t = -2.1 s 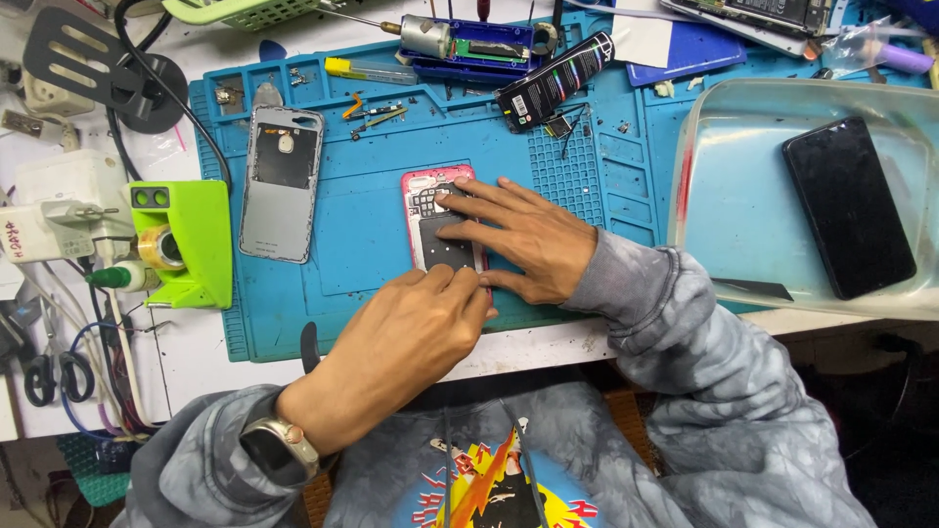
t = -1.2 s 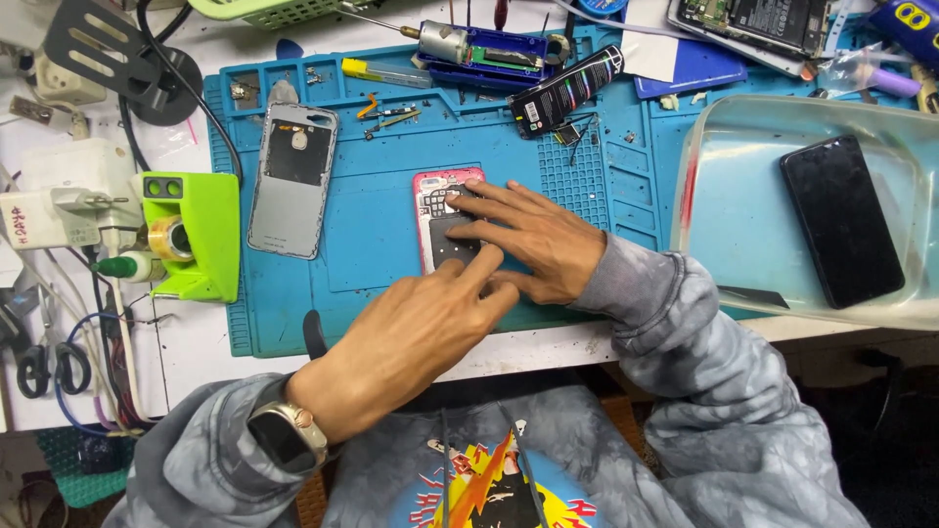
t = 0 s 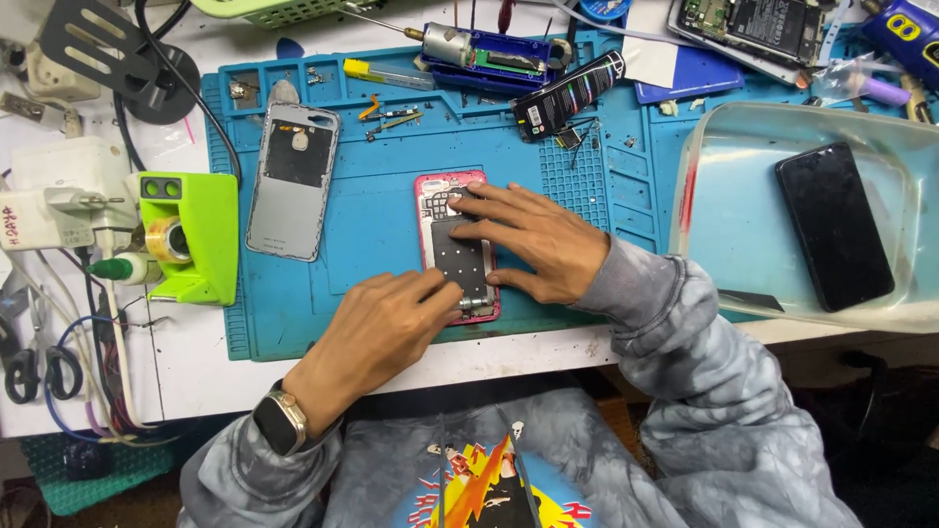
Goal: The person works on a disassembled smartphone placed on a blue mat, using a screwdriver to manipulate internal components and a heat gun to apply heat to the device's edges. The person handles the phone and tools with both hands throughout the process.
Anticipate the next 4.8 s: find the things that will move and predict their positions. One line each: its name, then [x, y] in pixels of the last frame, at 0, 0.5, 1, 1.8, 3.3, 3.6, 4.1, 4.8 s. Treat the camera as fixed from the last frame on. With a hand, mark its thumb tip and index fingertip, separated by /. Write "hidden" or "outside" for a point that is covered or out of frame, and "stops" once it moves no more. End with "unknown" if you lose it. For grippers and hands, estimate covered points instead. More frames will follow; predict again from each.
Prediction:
left hand: [452, 307]/[454, 301] [461, 314]/[453, 309] [464, 314]/[465, 320] [486, 306]/[492, 325] [488, 307]/[498, 310] [489, 314]/[509, 325] [497, 303]/[489, 308] [498, 309]/[512, 294]

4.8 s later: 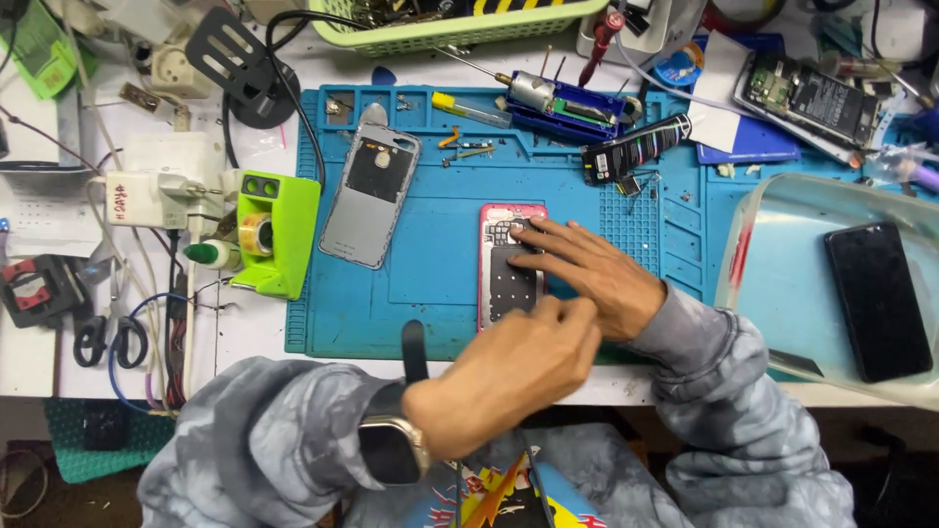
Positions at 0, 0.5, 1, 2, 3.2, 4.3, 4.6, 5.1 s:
silver precision screwdriver: hidden [505, 324] [484, 311] [473, 332] hidden hidden [455, 309] [475, 316]
left hand: [554, 337]/[568, 325] [467, 322]/[495, 315] [470, 313]/[479, 305] [464, 331]/[456, 335] [483, 355]/[500, 349] [440, 356]/[481, 338] [455, 320]/[434, 315] [473, 320]/[463, 319]
right hand: [549, 306]/[514, 259] [542, 309]/[511, 265] [541, 320]/[532, 308] [523, 356]/[498, 313] [511, 358]/[504, 303] [509, 343]/[502, 301] [511, 331]/[521, 309] [506, 320]/[514, 314]

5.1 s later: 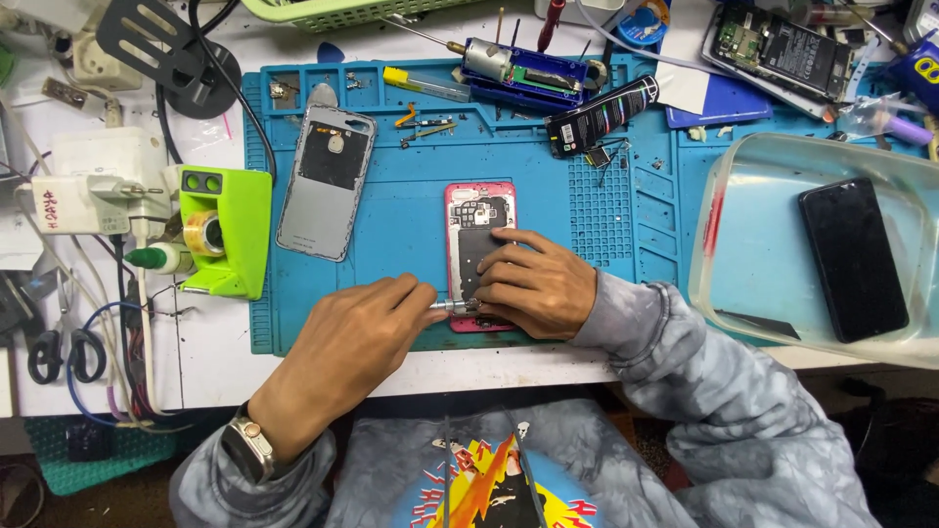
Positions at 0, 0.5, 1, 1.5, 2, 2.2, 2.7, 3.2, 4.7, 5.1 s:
silver precision screwdriver: [439, 307] [453, 322] hidden hidden hidden hidden [453, 320] [372, 238] hidden hidden
left hand: [436, 311]/[426, 311] [446, 325]/[437, 330] [468, 317]/[473, 326] [445, 316]/[458, 323] [464, 334]/[483, 335] [457, 330]/[480, 327] [406, 327]/[426, 323] [378, 248]/[362, 244] [454, 201]/[449, 198] [437, 201]/[451, 185]
right hand: [473, 307]/[482, 300] [487, 337]/[483, 309] [491, 332]/[480, 295] [487, 330]/[479, 298] [487, 344]/[475, 296] [487, 341]/[473, 294] [480, 338]/[469, 300] [479, 338]/[487, 296] [489, 268]/[467, 253] [506, 264]/[483, 264]

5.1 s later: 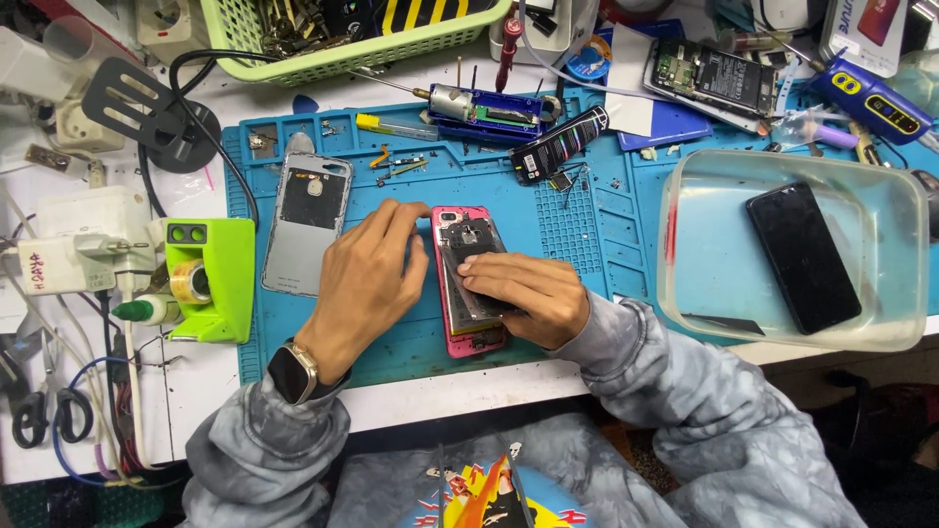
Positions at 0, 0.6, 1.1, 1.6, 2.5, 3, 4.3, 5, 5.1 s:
red smartphone without back cover: [469, 280] [460, 276] [462, 271] [458, 278] [485, 326] [498, 314] [478, 273] [487, 250] [487, 249]
left hand: [418, 232]/[430, 216] [418, 233]/[425, 229] [425, 245]/[421, 253] [429, 247]/[420, 251] [456, 319]/[462, 326] [469, 301]/[469, 289] [409, 228]/[418, 197] [431, 254]/[428, 231] [475, 302]/[463, 250]
right hand: [486, 285]/[465, 287] [457, 324]/[467, 304] [482, 241]/[493, 233] [479, 259]/[486, 234] [476, 306]/[445, 280] [484, 320]/[444, 284] [487, 278]/[437, 260] [482, 273]/[459, 215] [482, 272]/[465, 214]

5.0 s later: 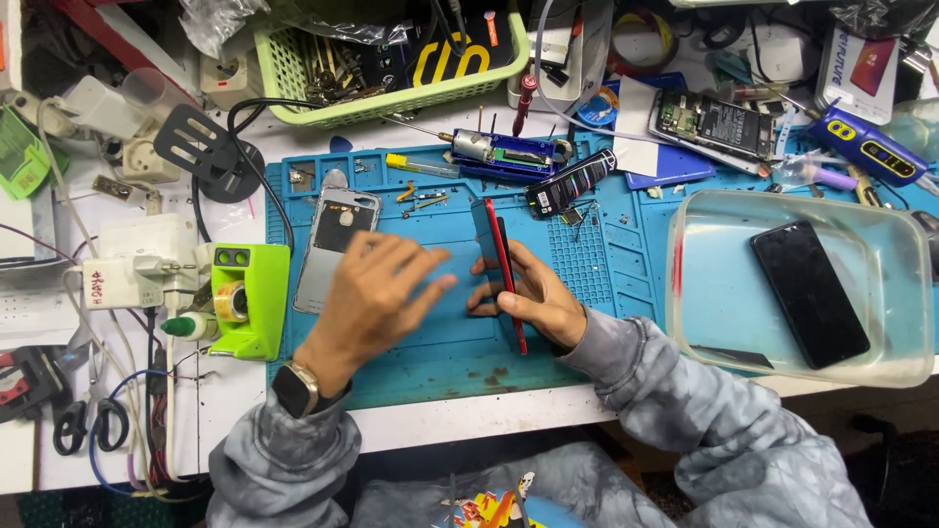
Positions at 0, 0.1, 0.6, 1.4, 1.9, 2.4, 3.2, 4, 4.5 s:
left hand: [452, 280]/[451, 259] [492, 325]/[482, 276] [507, 339]/[486, 317] [491, 333]/[468, 354] [484, 328]/[469, 353] [480, 326]/[464, 353] [479, 320]/[458, 346] [493, 324]/[470, 342] [494, 329]/[471, 340]
right hand: [498, 298]/[477, 245] [499, 297]/[483, 244] [489, 317]/[492, 242] [481, 325]/[495, 235] [477, 324]/[494, 237] [479, 322]/[491, 233] [493, 314]/[487, 232] [490, 322]/[493, 235] [490, 322]/[491, 234]

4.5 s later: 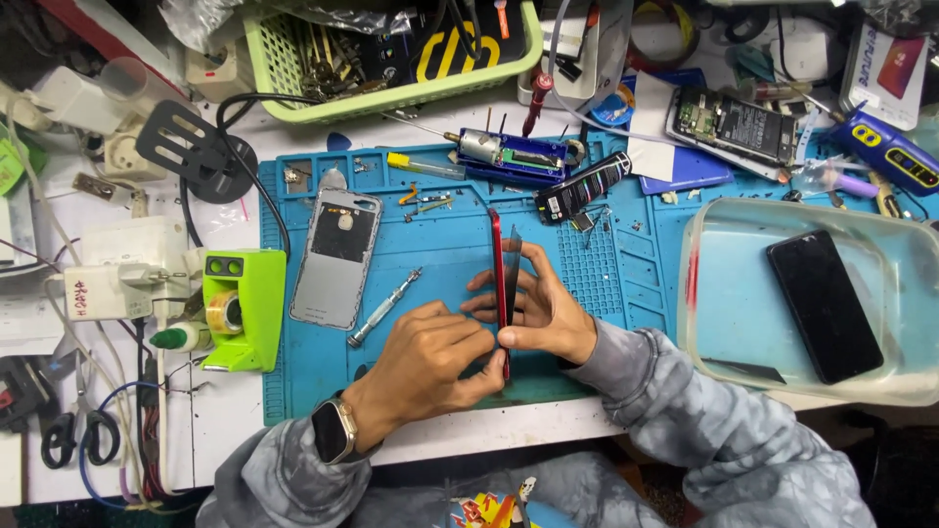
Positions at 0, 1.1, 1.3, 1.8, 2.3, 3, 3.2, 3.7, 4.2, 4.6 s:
left hand: [502, 350]/[477, 362] [503, 351]/[488, 343] [509, 370]/[487, 347] [517, 380]/[490, 339] [513, 379]/[490, 345] [511, 373]/[481, 348] [508, 371]/[478, 348] [498, 387]/[490, 351] [509, 376]/[489, 343] [524, 373]/[500, 335]
right hand: [497, 343]/[498, 245] [497, 368]/[494, 238] [502, 372]/[497, 237] [501, 354]/[494, 254] [501, 371]/[503, 261] [493, 358]/[506, 245] [495, 352]/[506, 243] [500, 360]/[516, 242] [499, 351]/[526, 235] [498, 349]/[515, 234]

